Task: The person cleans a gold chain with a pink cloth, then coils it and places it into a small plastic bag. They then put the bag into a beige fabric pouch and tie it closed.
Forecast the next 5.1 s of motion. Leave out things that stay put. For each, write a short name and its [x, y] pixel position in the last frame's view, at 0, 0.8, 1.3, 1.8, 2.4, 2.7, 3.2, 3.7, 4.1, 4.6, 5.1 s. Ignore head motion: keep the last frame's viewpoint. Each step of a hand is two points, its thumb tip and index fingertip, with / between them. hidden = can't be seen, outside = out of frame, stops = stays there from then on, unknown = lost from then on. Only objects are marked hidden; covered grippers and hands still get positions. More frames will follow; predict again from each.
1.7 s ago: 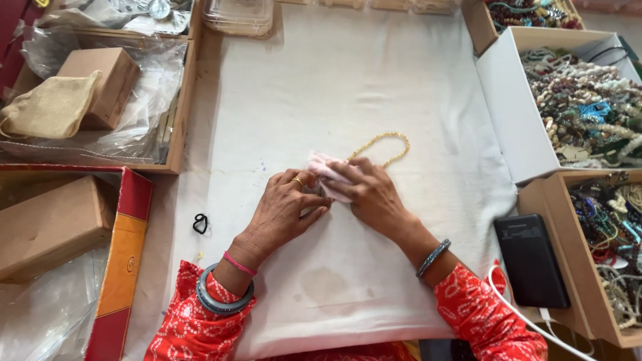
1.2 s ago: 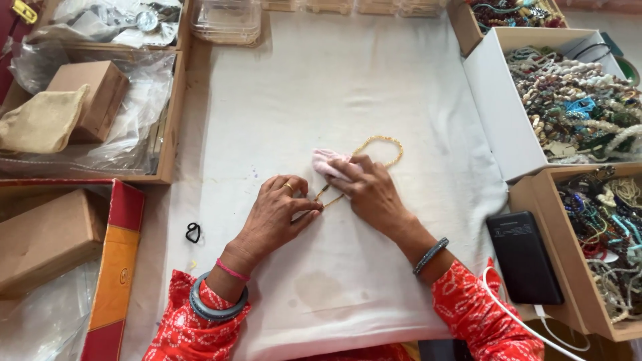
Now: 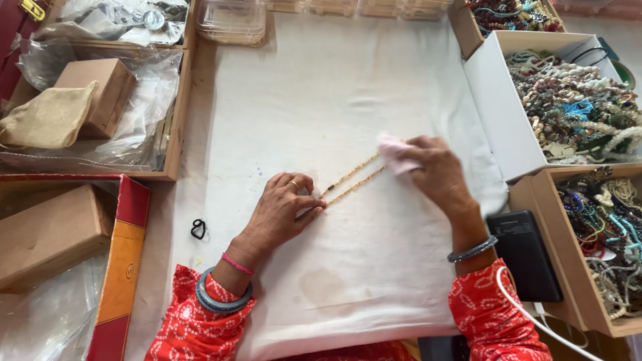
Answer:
gold chain: [362, 173] [351, 182] [381, 161] [348, 188] [368, 177] [361, 179] [367, 179] [335, 196] [354, 186] stops
pink cloth: [397, 153] [349, 167] [337, 177] [361, 164] [421, 134] [418, 134] [417, 135] [349, 171] [388, 147] [397, 145] [387, 151]
left hand: [320, 211]/[322, 209] [321, 210]/[321, 207] [320, 212]/[321, 207] [321, 211]/[322, 208] [317, 205]/[315, 202] [321, 181]/[313, 178] [334, 195]/[333, 194] [302, 194]/[301, 186] [313, 202]/[299, 174] stops
right hand: [403, 167]/[392, 150] [355, 180]/[339, 165] [350, 187]/[334, 171] [367, 174]/[357, 161] [424, 150]/[418, 134] [420, 148]/[414, 134] [419, 148]/[415, 136] [359, 182]/[350, 165] [393, 165]/[383, 147] [392, 161]/[391, 147] [385, 166]/[382, 152]

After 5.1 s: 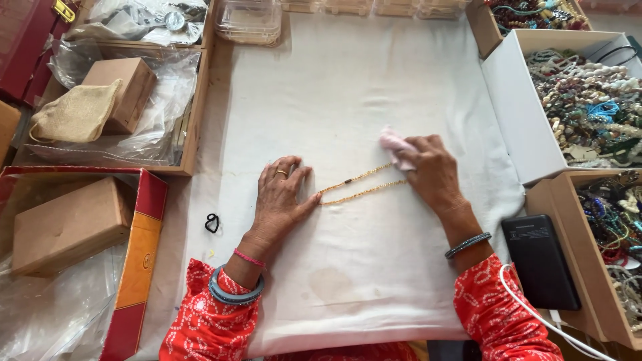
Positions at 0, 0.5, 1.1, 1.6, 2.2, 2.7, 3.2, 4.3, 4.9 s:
gold chain: [365, 183] [356, 188] [379, 177] [356, 177] [350, 170] [344, 171] [365, 163] [388, 164] [357, 169]
pink cloth: [397, 149] [373, 165] [425, 137] [409, 142] [385, 180] [370, 156] [459, 136] [472, 154] [472, 154]
left hand: [321, 197]/[309, 171] [320, 197]/[309, 172] [346, 189]/[337, 167] [317, 164]/[310, 166] [314, 159]/[308, 157] [314, 160]/[308, 157] [320, 157]/[314, 155] [358, 175]/[365, 172] [338, 159]/[348, 158]
right hand: [395, 164]/[392, 150] [376, 179]/[369, 165] [429, 152]/[423, 140] [418, 155]/[409, 141] [405, 193]/[380, 183] [370, 173]/[363, 157] [445, 157]/[449, 138] [397, 157]/[399, 148] [374, 171]/[375, 167]

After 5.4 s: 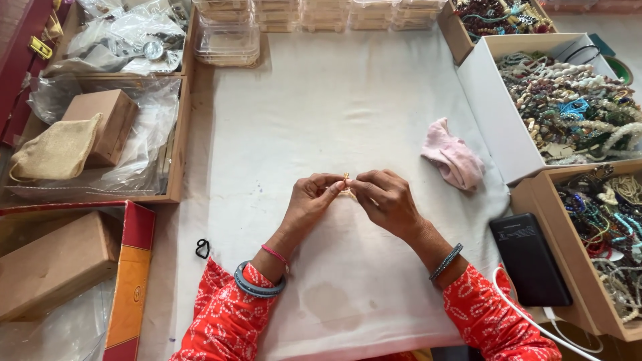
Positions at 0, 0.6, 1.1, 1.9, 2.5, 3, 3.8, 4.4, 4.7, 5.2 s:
gold chain: [347, 187] [362, 192] [347, 191] [353, 197] [339, 175] [338, 183] [339, 180] [342, 184] stops
left hand: [342, 184]/[346, 179] [341, 188]/[348, 191] [327, 178]/[336, 179] [347, 188]/[351, 184] [319, 167]/[328, 170] [336, 177]/[339, 173] [336, 180]/[338, 172] [342, 187]/[345, 182] [343, 187]/[344, 180] [347, 189]/[348, 189]
right hand: [352, 189]/[349, 182] [362, 176]/[363, 167] [356, 183]/[355, 171] [361, 182]/[355, 175] [363, 177]/[362, 170] [348, 190]/[346, 183] [362, 177]/[357, 166] [348, 191]/[343, 176] [350, 189]/[347, 179] [353, 186]/[350, 179]

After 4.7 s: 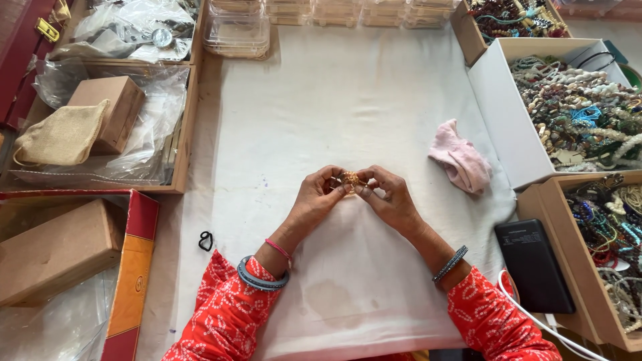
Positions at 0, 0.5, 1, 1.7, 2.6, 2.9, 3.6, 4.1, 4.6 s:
gold chain: [350, 182] [352, 182] [349, 181] [340, 174] [340, 174] [342, 175] stops
left hand: [349, 184]/[350, 178] [353, 187]/[354, 186] [346, 178]/[350, 183] [329, 166]/[335, 171] [335, 168]/[338, 173] [341, 173]/[342, 176] [346, 178]/[344, 176] [343, 174]/[341, 174] [346, 178]/[343, 179]

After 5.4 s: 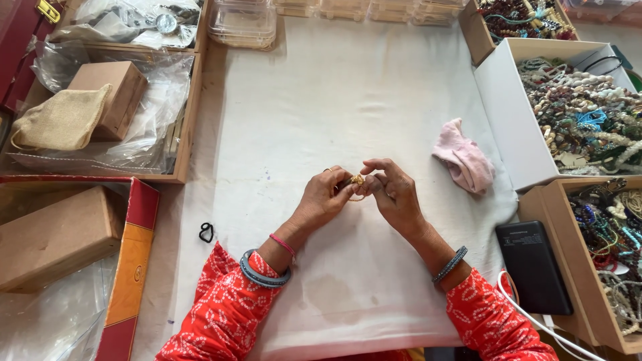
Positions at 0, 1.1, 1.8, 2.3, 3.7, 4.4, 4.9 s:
gold chain: [356, 183] [355, 181] [356, 184] [373, 175] [383, 169] [377, 169] [377, 168]
left hand: [356, 186]/[354, 186] [357, 182]/[353, 184] [358, 185]/[355, 185] [349, 178]/[349, 169] [352, 184]/[353, 181] stops
right hand: [368, 178]/[364, 165] [363, 178]/[365, 172] [360, 187]/[356, 164] [376, 174]/[378, 163] [391, 168]/[395, 160] [389, 167]/[387, 160] [372, 178]/[377, 154]

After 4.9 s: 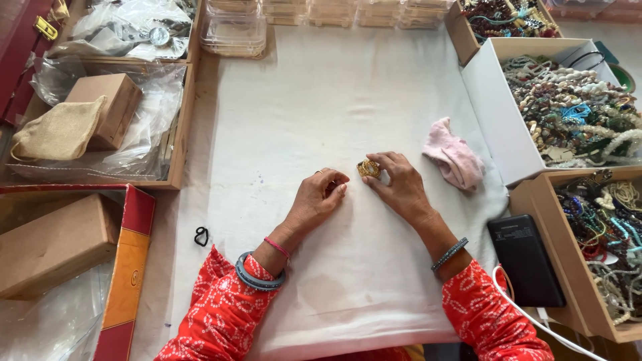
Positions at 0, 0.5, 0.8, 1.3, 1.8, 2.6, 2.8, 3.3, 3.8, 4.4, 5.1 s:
small clear plastic bag: hidden hidden hidden hidden hidden [63, 351] [54, 355] [234, 228] [339, 175] [337, 174] [360, 179]
left hand: [345, 186]/[345, 183] [308, 251]/[308, 233] [108, 344]/[94, 312] outside/[32, 360] outside outside outside [200, 212]/[195, 202] [323, 162]/[323, 155] [324, 166]/[326, 168] [355, 191]/[346, 149]
right hand: [364, 180]/[368, 156] [395, 154]/[397, 144] [382, 157]/[384, 151] [380, 166]/[380, 160] [383, 169]/[382, 163] [383, 169]/[381, 163] [383, 169]/[381, 163] [382, 162]/[381, 156] [353, 186]/[347, 179] [359, 176]/[354, 162] [369, 173]/[366, 175]

